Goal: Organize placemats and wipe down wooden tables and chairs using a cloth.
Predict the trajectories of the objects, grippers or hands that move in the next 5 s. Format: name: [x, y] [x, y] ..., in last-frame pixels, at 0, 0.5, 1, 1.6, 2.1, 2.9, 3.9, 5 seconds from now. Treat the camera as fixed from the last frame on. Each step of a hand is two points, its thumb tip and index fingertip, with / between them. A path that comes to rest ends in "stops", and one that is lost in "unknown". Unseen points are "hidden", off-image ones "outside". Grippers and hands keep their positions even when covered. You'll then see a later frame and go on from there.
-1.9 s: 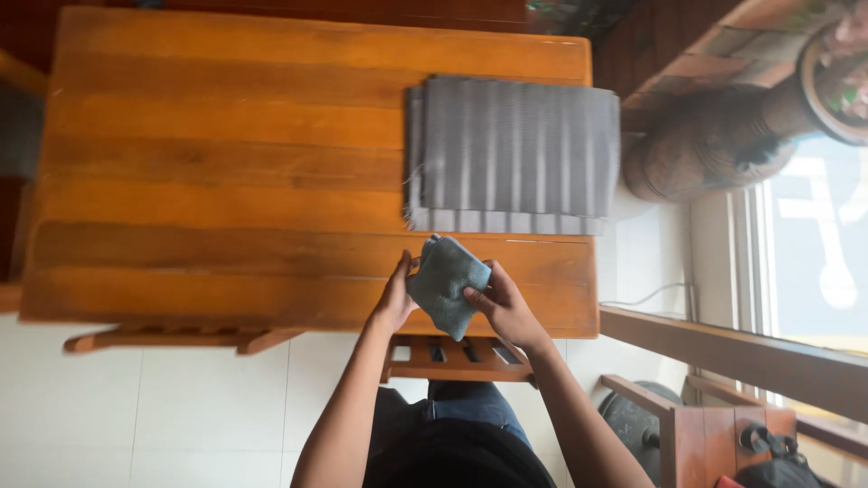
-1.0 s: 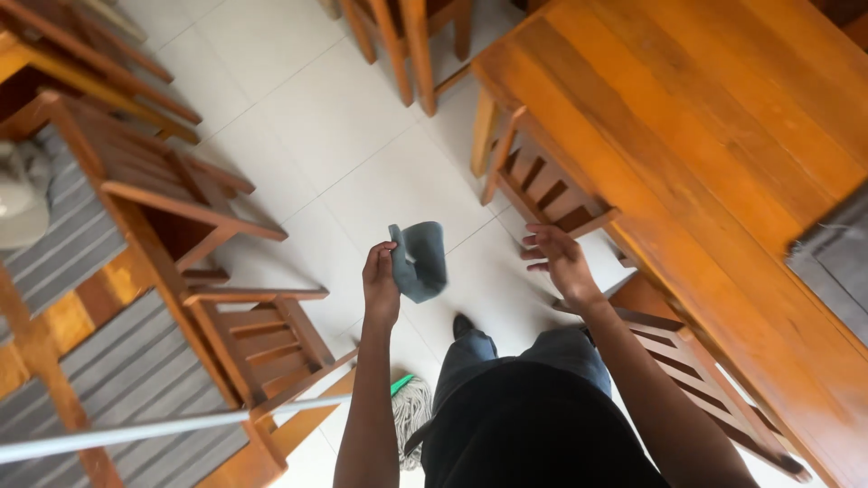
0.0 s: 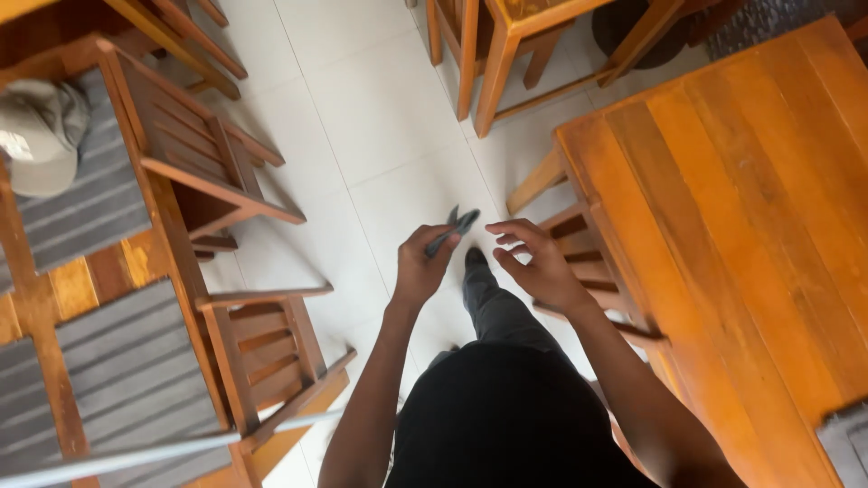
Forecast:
blue cleaning cloth: [453, 229] [456, 87] outside outside outside outside outside outside
left hand: [457, 237]/[455, 231] [455, 84]/[454, 76] outside outside outside outside outside outside
right hand: [495, 257]/[488, 232] [474, 95]/[474, 54] outside outside outside outside outside outside

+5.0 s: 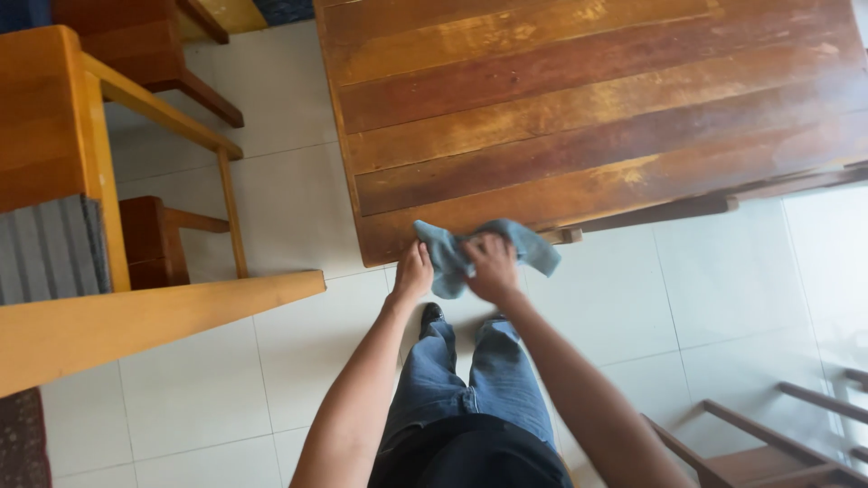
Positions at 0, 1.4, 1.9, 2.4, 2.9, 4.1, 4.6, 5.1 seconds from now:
blue cleaning cloth: [477, 251] [571, 212] [565, 227] [565, 235] [561, 232] [588, 346] [620, 352] [593, 334]
pale unvarnished wooden chair: [522, 244] [522, 244] [522, 244] [481, 249] [476, 258] [498, 287] [507, 295] [501, 304]
left hand: [424, 243]/[427, 243] [498, 241]/[489, 225] [522, 254]/[514, 236] [446, 262]/[432, 253] [451, 287]/[440, 285] [464, 339]/[453, 329] [490, 365]/[475, 359] [473, 348]/[464, 348]
right hand: [463, 275]/[466, 242] [569, 239]/[579, 218] [564, 224]/[575, 221] [567, 237]/[561, 226] [563, 231]/[558, 221] [595, 340]/[593, 328] [618, 343]/[614, 328] [575, 328]/[574, 325]

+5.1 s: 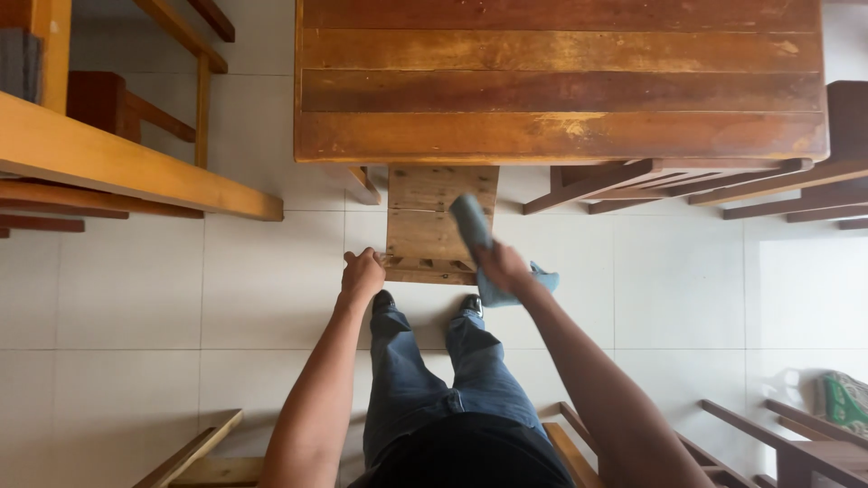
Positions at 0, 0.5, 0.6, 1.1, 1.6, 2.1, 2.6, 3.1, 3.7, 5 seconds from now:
blue cleaning cloth: [494, 258] [489, 273] [494, 288] [459, 279] [385, 268] [467, 305] [536, 289] [507, 274] [504, 274] [382, 261]
left hand: [377, 254]/[372, 256] [387, 258]/[380, 248] [386, 256]/[378, 240] [386, 258]/[373, 239] [381, 254]/[373, 247] [449, 300]/[451, 292] [498, 276]/[495, 256] [442, 281]/[432, 264] [441, 281]/[430, 265] [362, 271]/[366, 264]
right hand: [476, 246]/[479, 249] [475, 247]/[484, 255] [447, 254]/[458, 266] [466, 276]/[467, 273] [392, 275]/[392, 279] [494, 309]/[484, 296] [573, 291]/[585, 281] [518, 273]/[524, 274] [525, 262]/[527, 269] [424, 286]/[424, 270]

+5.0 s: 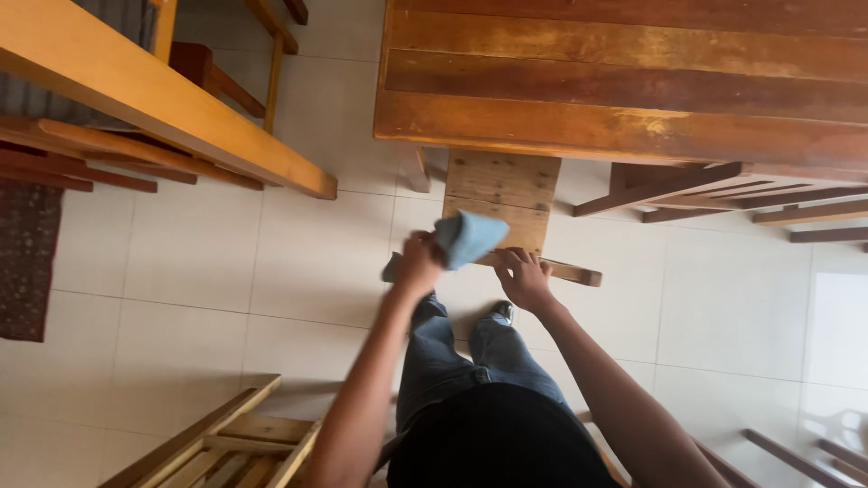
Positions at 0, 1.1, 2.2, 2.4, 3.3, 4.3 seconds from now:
blue cleaning cloth: [458, 240] [462, 252] [480, 237] [544, 266] [866, 433] outside
left hand: [439, 247]/[442, 241] [446, 264]/[444, 243] [459, 263]/[453, 249] [495, 265]/[493, 246] [844, 365]/[856, 359] outside
right hand: [497, 268]/[497, 254] [487, 271]/[502, 249] [484, 259]/[489, 239] [546, 297]/[550, 277] outside outside

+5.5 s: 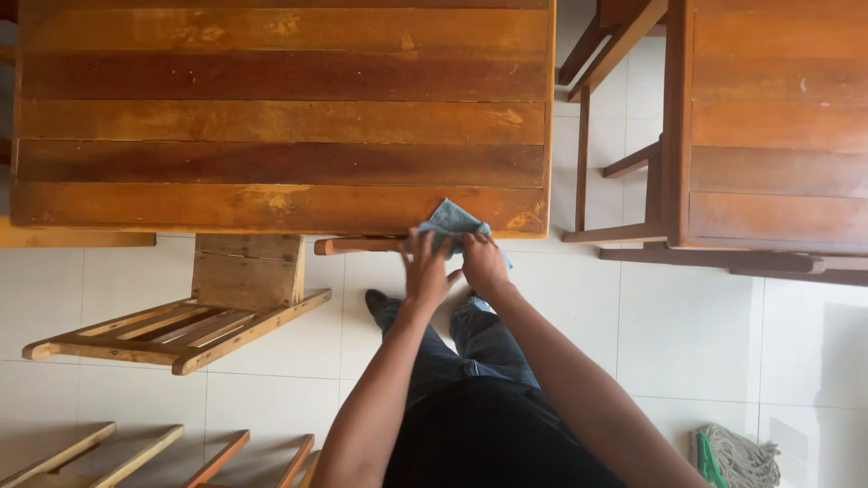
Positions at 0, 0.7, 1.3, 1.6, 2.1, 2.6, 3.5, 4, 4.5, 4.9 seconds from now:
blue cleaning cloth: [453, 226] [459, 228] [447, 244] [433, 242] [343, 241] [361, 248] [441, 250] [470, 249] [385, 249] [336, 235]
left hand: [460, 268]/[449, 234] [462, 254]/[467, 230] [341, 238]/[339, 221] [326, 245]/[327, 230] [328, 240]/[332, 226] [331, 245]/[335, 231] [433, 246]/[437, 232] [470, 264]/[469, 246] [379, 246]/[383, 246] [277, 258]/[277, 243]
right hand: [470, 251]/[465, 239] [470, 251]/[475, 243] [465, 244]/[470, 247] [444, 247]/[448, 245] [327, 264]/[329, 237] [336, 262]/[332, 234] [485, 262]/[483, 244] [490, 252]/[489, 235] [386, 246]/[390, 223] [342, 234]/[343, 232]

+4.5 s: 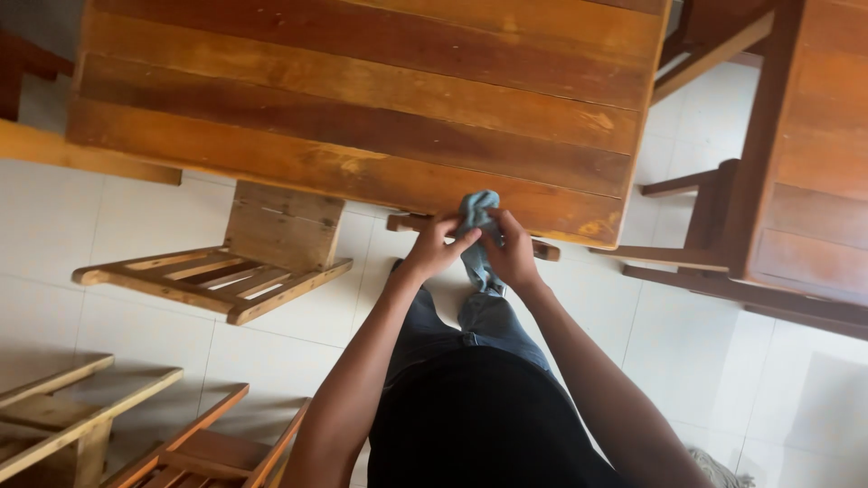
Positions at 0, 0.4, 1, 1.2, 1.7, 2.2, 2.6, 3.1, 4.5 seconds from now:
blue cleaning cloth: [479, 236] [426, 212] [380, 215] [366, 206] [401, 219] [417, 221] [419, 219] [418, 226] [360, 392]
reddish-brown varnished wooden chair: [472, 236] [472, 236] [472, 236] [472, 236] [472, 236] [472, 236] [478, 235] [473, 241] [420, 356]
left hand: [477, 233]/[474, 232] [359, 225]/[358, 210] [337, 224]/[342, 211] [348, 218]/[354, 207] [401, 213]/[396, 187] [419, 228]/[409, 204] [410, 237]/[410, 211] [412, 232]/[407, 213] [352, 400]/[364, 375]
right hand: [481, 233]/[488, 211] [434, 213]/[433, 211] [398, 194]/[404, 192] [378, 215]/[384, 198] [389, 236]/[400, 211] [525, 239]/[530, 225] [535, 257]/[539, 239] [540, 263]/[538, 246] [486, 437]/[497, 415]

